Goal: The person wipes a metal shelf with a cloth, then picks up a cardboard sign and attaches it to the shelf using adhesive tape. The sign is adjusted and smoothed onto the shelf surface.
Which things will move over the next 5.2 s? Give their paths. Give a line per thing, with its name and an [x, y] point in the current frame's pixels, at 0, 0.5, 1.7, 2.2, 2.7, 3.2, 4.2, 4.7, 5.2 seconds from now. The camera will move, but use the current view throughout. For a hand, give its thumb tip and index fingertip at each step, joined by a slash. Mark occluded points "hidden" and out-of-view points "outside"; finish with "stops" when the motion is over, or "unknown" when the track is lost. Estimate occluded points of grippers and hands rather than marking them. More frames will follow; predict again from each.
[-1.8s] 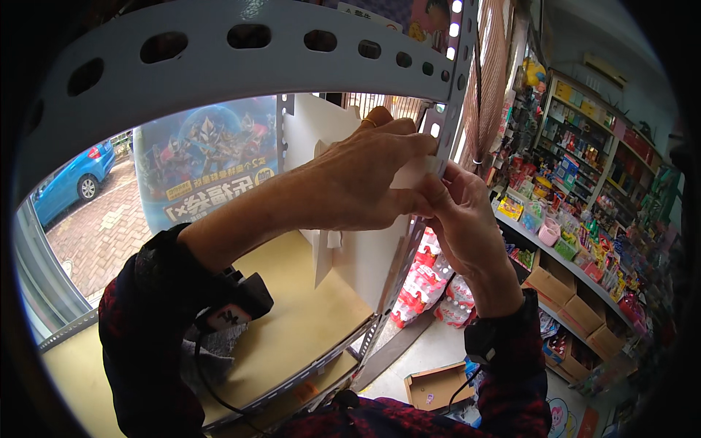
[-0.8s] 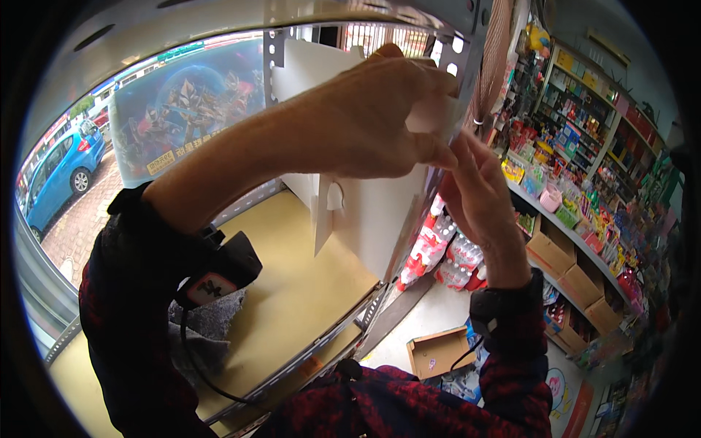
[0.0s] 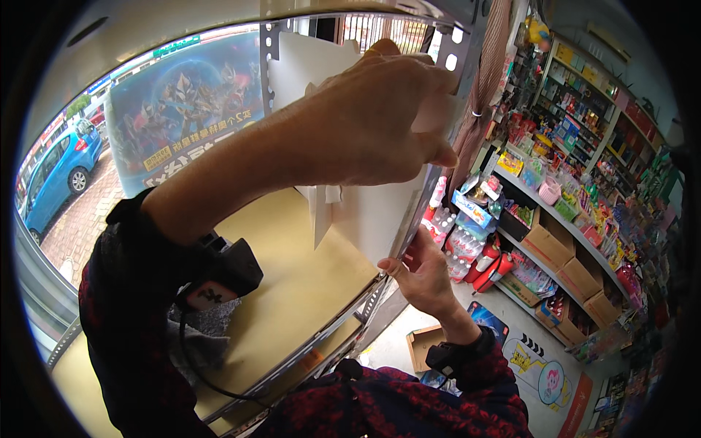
white-backed cardboard sign: [353, 195] [354, 198] [337, 179] [340, 163] [340, 168] [349, 133] [350, 140] stops
left hand: [433, 160]/[440, 98] [440, 156]/[442, 111] [447, 145]/[463, 109] [434, 138]/[459, 99] [432, 131]/[448, 86] [392, 244]/[378, 194] [388, 255]/[380, 224] [382, 262]/[372, 249] [383, 264]/[379, 257]
right hand: [379, 263]/[394, 226] [458, 173]/[445, 126] [449, 94]/[428, 82] [440, 89]/[422, 94] [438, 86]/[435, 99] [408, 139]/[423, 119] [382, 226]/[402, 186] [391, 252]/[403, 201] [389, 250]/[423, 203]

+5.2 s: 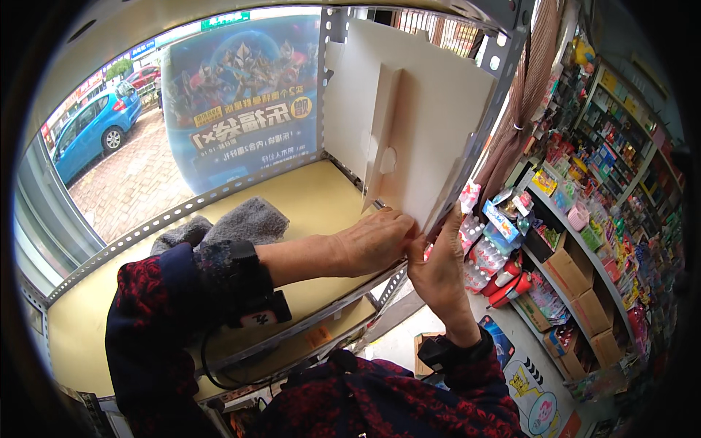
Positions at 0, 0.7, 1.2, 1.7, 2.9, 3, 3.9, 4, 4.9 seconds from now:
white-backed cardboard sign: [396, 126] [397, 129] [396, 130] [396, 129] [393, 129] [392, 129] [352, 120] [335, 116] [390, 121]
left hand: [410, 247]/[406, 240] [404, 247]/[406, 243] [419, 237]/[416, 236] [417, 237]/[420, 235] [417, 236]/[411, 239] [416, 237]/[413, 239] [387, 268]/[389, 256] [380, 285]/[388, 259] [401, 248]/[413, 240]
right hand: [418, 234]/[456, 194] [416, 237]/[451, 211] [416, 238]/[437, 220] [413, 245]/[429, 226] [414, 247]/[426, 221] [424, 241]/[422, 218] [407, 228]/[402, 224] [406, 228]/[401, 226] [438, 232]/[389, 195]

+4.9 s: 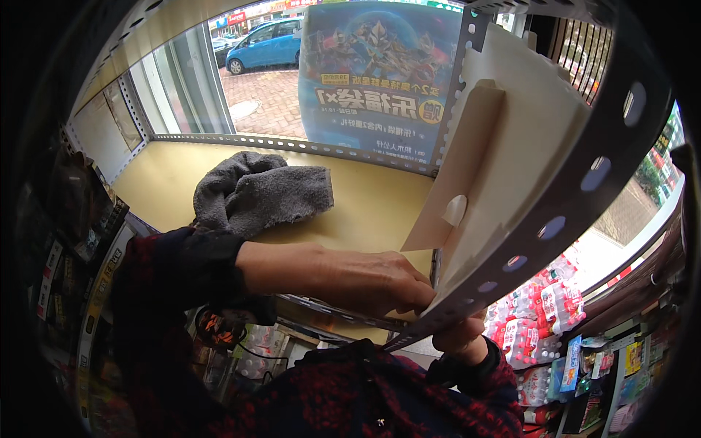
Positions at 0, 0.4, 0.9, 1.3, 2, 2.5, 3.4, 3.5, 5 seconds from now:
white-backed cardboard sign: [498, 170] [507, 169] [502, 163] [505, 160] [521, 175] [520, 175] [526, 175] [527, 174] [514, 177]
left hand: [406, 310]/[424, 313] [411, 302]/[430, 304] [418, 282]/[445, 289] [436, 283]/[464, 287] [414, 306]/[431, 312] [393, 317]/[403, 321] [407, 319]/[409, 315] [410, 318]/[408, 314] [460, 106]/[474, 67]
right hand: [458, 330]/[454, 253] [485, 333]/[432, 300] [474, 316]/[448, 281] [466, 316]/[447, 278] [495, 329]/[460, 281] [501, 336]/[468, 275] [517, 345]/[486, 285] [516, 345]/[483, 285] [412, 322]/[449, 294]

